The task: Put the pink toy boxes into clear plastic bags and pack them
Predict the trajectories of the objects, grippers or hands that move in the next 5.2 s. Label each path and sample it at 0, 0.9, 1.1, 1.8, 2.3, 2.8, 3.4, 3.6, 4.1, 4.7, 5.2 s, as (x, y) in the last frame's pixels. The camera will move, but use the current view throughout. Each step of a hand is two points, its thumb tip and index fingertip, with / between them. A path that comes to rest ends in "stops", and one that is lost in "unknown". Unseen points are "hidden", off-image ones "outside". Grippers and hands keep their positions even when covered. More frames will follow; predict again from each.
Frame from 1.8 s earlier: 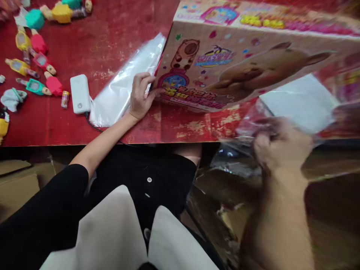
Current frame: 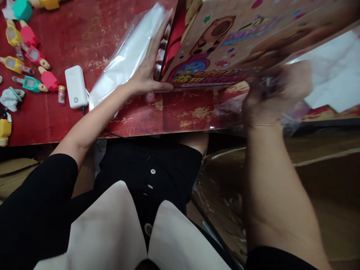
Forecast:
pink toy box: (242, 41) (228, 63) (214, 70) stops
clear plastic bag: (267, 97) outside hidden hidden hidden hidden hidden hidden hidden hidden (274, 12)

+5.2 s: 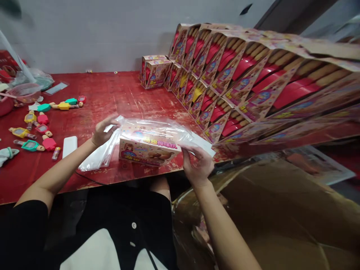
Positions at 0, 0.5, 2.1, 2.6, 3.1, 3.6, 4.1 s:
clear plastic bag: (157, 133) (152, 142) (150, 142) (149, 141) (150, 139) (148, 142) (148, 143)
left hand: (117, 129)/(118, 125) (116, 150)/(114, 151) (122, 138)/(118, 136) (114, 127)/(114, 131) (123, 129)/(123, 120) (117, 136)/(114, 132) (122, 139)/(114, 134)
right hand: (182, 151)/(184, 152) (172, 166)/(170, 167) (175, 153)/(185, 149) (174, 148)/(178, 153) (180, 141)/(187, 137) (186, 150)/(189, 149) (178, 140)/(178, 148)

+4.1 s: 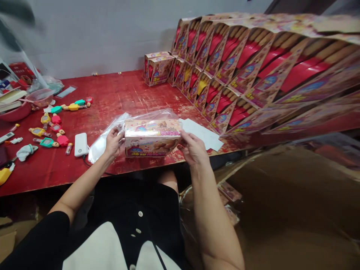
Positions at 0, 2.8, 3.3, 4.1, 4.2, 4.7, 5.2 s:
pink toy box: (152, 138) (160, 139) (149, 137) (148, 140) stops
clear plastic bag: (152, 133) (163, 135) (147, 131) (137, 137) (134, 136) (130, 135) (127, 135)
left hand: (128, 130)/(121, 127) (130, 112)/(129, 111) (123, 116)/(114, 103) (114, 112)/(105, 102) (114, 112)/(105, 102) (113, 108)/(103, 97) (110, 107)/(103, 95)
right hand: (180, 127)/(182, 136) (211, 138)/(211, 144) (161, 111)/(163, 110) (116, 110)/(111, 89) (117, 111)/(109, 95) (115, 104)/(108, 88) (115, 105)/(107, 90)

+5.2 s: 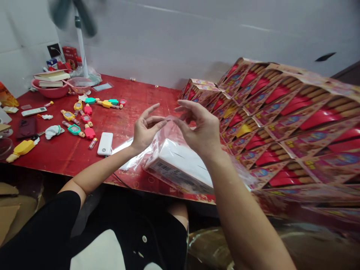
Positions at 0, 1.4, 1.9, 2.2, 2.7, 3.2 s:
pink toy box: (181, 167) (181, 167) (181, 167) (181, 167) (189, 168) (189, 166)
clear plastic bag: (175, 156) hidden (195, 159) (211, 169) (194, 165) (192, 167)

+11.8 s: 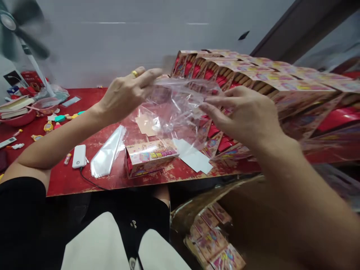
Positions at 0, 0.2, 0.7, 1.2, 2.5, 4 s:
clear plastic bag: (177, 109) (171, 102) (177, 80) (179, 80) (157, 152) (153, 149)
left hand: (149, 89)/(154, 91) (125, 86)/(143, 73) (130, 77)/(149, 51) (133, 75)/(139, 56) (130, 177)/(132, 175) (128, 138)/(126, 135)
right hand: (202, 108)/(203, 107) (200, 108)/(200, 109) (194, 74)/(208, 74) (216, 67)/(215, 70) (187, 165)/(184, 165) (173, 152)/(173, 150)

